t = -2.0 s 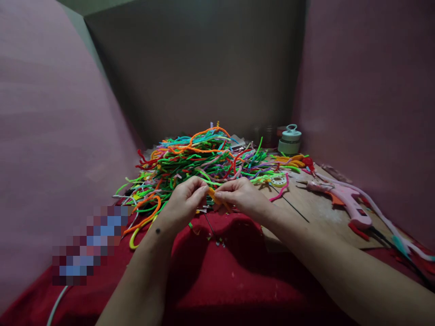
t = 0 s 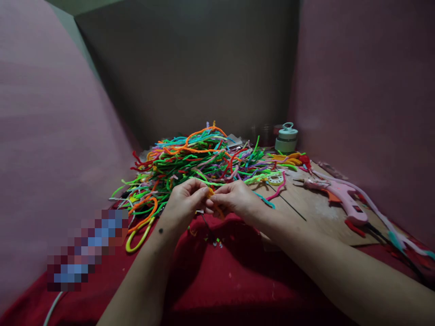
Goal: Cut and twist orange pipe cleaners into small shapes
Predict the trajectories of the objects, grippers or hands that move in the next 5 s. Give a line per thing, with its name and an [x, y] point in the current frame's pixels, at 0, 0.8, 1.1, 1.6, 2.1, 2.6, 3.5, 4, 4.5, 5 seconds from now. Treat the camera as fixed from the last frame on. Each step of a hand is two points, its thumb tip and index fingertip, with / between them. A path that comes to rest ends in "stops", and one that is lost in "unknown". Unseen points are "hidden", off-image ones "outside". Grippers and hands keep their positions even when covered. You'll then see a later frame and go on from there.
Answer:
short orange pipe cleaner: [213, 196] [213, 193] [213, 191] [211, 194] [215, 205] [223, 186] [225, 179] [223, 180] [221, 183] [218, 181]
left hand: [213, 189]/[208, 191] [213, 188]/[212, 193] [214, 188]/[213, 195] [210, 185]/[205, 197] [212, 186]/[209, 194] [214, 188]/[217, 181] [224, 198]/[228, 202] [221, 192]/[223, 193] [222, 198]/[218, 194] [219, 191]/[212, 192]
right hand: [209, 200]/[211, 206] [209, 198]/[213, 207] [209, 195]/[213, 206] [212, 199]/[212, 210] [210, 193]/[208, 205] [220, 183]/[219, 184] [222, 185]/[227, 187] [221, 183]/[224, 186] [220, 184]/[221, 187] [221, 188]/[222, 194]

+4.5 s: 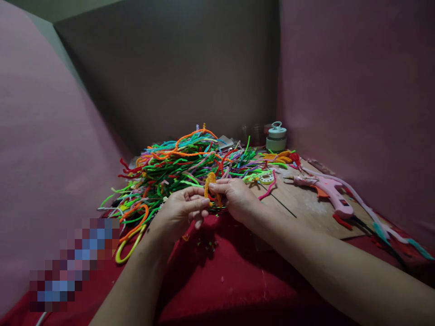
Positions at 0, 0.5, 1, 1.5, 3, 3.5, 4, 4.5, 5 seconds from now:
left hand: [211, 201]/[208, 197] [207, 194]/[202, 196] [207, 199]/[207, 200] [206, 199]/[206, 203] [216, 197]/[211, 188] [206, 196]/[206, 200] [209, 205]/[206, 206] [210, 191]/[207, 202] [207, 192]/[207, 199]

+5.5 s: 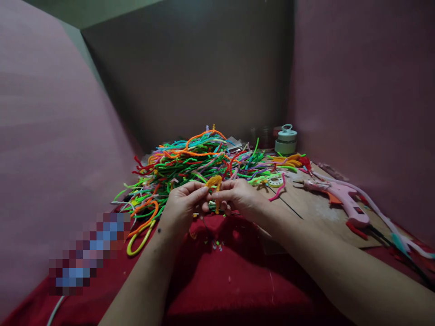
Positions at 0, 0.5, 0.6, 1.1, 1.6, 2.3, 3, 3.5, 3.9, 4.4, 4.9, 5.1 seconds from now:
short orange pipe cleaner: [214, 182] [213, 180] [212, 180] [212, 181] [216, 182] [218, 182] [210, 182] [212, 181] [214, 189] [217, 198] stops
left hand: [209, 188]/[208, 193] [215, 192]/[211, 193] [215, 193]/[211, 193] [213, 196]/[212, 194] [216, 198]/[217, 195] [219, 197]/[217, 195] [211, 193]/[211, 191] [212, 192]/[214, 187] [219, 195]/[217, 196] [218, 201]/[215, 202] [217, 203]/[213, 206] [214, 202]/[213, 204]
right hand: [210, 198]/[215, 198] [217, 182]/[226, 181] [217, 183]/[226, 181] [215, 185]/[219, 185] [222, 191]/[221, 191] [222, 193]/[222, 191] [211, 188]/[210, 189] [214, 185]/[212, 185] [213, 187]/[214, 189] [215, 187]/[221, 192] stops

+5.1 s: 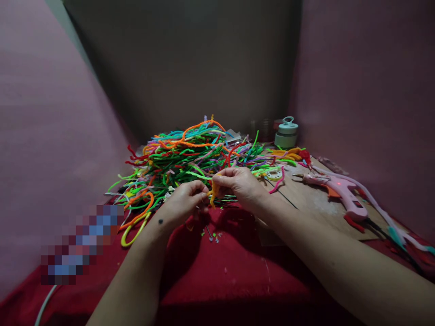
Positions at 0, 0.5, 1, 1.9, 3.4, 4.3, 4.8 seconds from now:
short orange pipe cleaner: [214, 191] [214, 184] [213, 179] [207, 187] [209, 184] [205, 185] [208, 192]
left hand: [211, 194]/[209, 196] [217, 193]/[217, 193] [215, 189]/[212, 191] [210, 180]/[208, 184] [216, 185]/[211, 191] [215, 190]/[209, 198] [212, 184]/[208, 190]
right hand: [212, 178]/[215, 183] [213, 179]/[212, 182] [210, 184]/[215, 186] [212, 188]/[216, 192] [218, 191]/[215, 192] [211, 202]/[205, 205] [208, 201]/[209, 206]

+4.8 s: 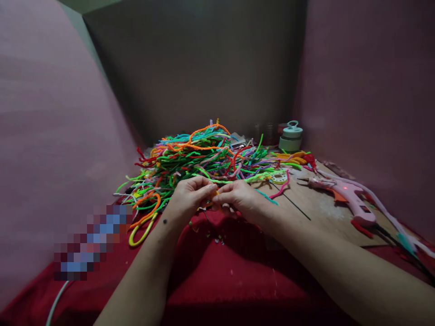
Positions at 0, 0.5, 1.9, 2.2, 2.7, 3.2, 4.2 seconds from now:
short orange pipe cleaner: [215, 194] [216, 194] [223, 190] [223, 191] [225, 186] [237, 179] [225, 182]
left hand: [219, 187]/[215, 192] [217, 188]/[213, 193] [221, 195]/[216, 191] [221, 199]/[219, 195] [221, 193]/[217, 199] [206, 178]/[205, 187] [233, 196]/[228, 196]
right hand: [215, 203]/[216, 208] [212, 203]/[217, 211] [216, 187]/[224, 195] [215, 187]/[224, 198] [220, 182]/[227, 191] [229, 170]/[231, 178] [223, 178]/[224, 183]

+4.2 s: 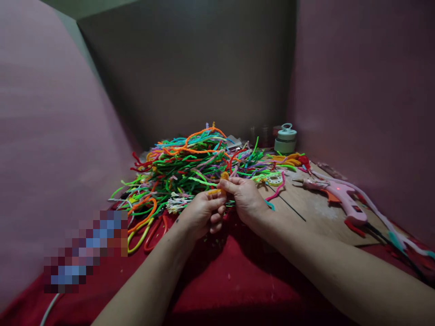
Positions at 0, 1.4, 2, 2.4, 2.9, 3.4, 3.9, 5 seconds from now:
short orange pipe cleaner: [221, 186] [211, 190] [213, 196] [218, 184] [221, 184] [217, 181] [217, 186] [215, 187]
left hand: [229, 199]/[224, 199] [213, 189]/[213, 189] [212, 186]/[211, 192] [219, 194]/[215, 198] [213, 191]/[212, 195] [219, 191]/[218, 189] [219, 191]/[217, 199] [217, 190]/[214, 191]
right hand: [219, 182]/[220, 187] [207, 196]/[218, 206] [211, 202]/[217, 208] [215, 187]/[219, 192] [217, 185]/[224, 191] [218, 179]/[220, 187] [220, 179]/[222, 186] [215, 187]/[221, 194]

